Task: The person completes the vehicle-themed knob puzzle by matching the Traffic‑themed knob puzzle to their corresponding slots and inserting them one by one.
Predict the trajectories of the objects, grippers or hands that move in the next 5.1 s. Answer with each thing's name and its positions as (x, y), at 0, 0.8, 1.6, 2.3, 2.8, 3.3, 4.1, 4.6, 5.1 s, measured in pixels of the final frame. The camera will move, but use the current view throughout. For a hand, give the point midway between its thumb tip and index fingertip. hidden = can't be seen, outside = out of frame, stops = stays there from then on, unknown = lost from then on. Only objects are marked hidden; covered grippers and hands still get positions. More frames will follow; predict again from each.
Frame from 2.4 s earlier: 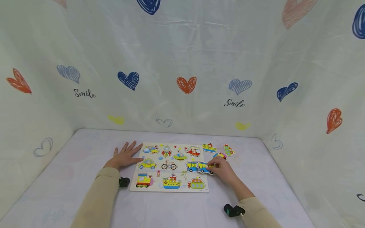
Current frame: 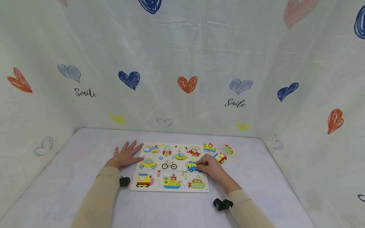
red and yellow train puzzle piece: (220, 158) (219, 157) (219, 158) (219, 158) (220, 158) (213, 160) (194, 165) (178, 169) (167, 175)
right hand: (194, 167) (216, 162) (221, 159) (221, 159) (221, 159) (213, 160) (192, 166) (177, 171) (164, 177)

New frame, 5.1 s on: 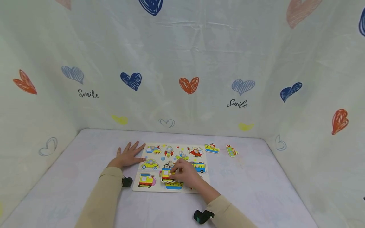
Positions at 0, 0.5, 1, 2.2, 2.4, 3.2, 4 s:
red and yellow train puzzle piece: (168, 175) (158, 180) (147, 181) stops
right hand: (166, 177) (156, 182) (147, 183) (143, 181) stops

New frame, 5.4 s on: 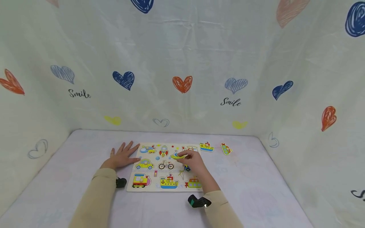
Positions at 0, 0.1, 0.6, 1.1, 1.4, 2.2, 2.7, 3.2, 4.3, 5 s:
yellow and blue ship puzzle piece: (206, 147) (206, 147) (206, 147) (205, 147) (206, 147) (206, 147) (206, 146) (206, 147) (207, 149) (197, 155)
right hand: (175, 159) (179, 158) (192, 154) (201, 151) (204, 149) (206, 148) (206, 147) (206, 146) (206, 148) (196, 154)

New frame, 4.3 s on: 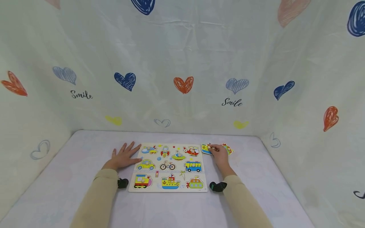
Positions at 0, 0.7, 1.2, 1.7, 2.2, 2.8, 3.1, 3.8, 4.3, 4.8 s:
yellow and blue ship puzzle piece: (208, 149) (198, 155) (189, 164) (177, 172) (170, 180) stops
right hand: (208, 149) (198, 154) (186, 162) (174, 170) (168, 179) (166, 183) (166, 183) (166, 184) (166, 184) (169, 180)

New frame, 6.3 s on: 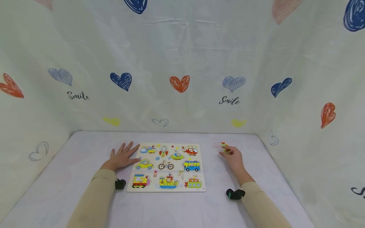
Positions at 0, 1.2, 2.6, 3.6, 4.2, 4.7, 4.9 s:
green and yellow submarine puzzle piece: (226, 148) (225, 148) (222, 149) (217, 159) (208, 170) (199, 179) (196, 181)
right hand: (221, 151) (227, 149) (225, 148) (217, 158) (206, 169) (197, 178) (195, 180)

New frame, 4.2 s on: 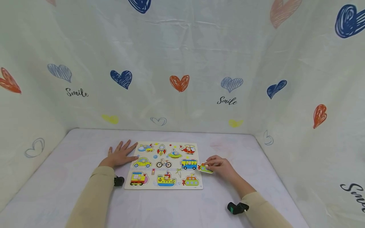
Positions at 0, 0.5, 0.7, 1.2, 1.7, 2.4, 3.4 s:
green and yellow submarine puzzle piece: (206, 168) (197, 177) (194, 179) (191, 181) stops
right hand: (204, 168) (195, 176) (192, 178) (189, 181) (189, 181) (188, 181) (193, 177)

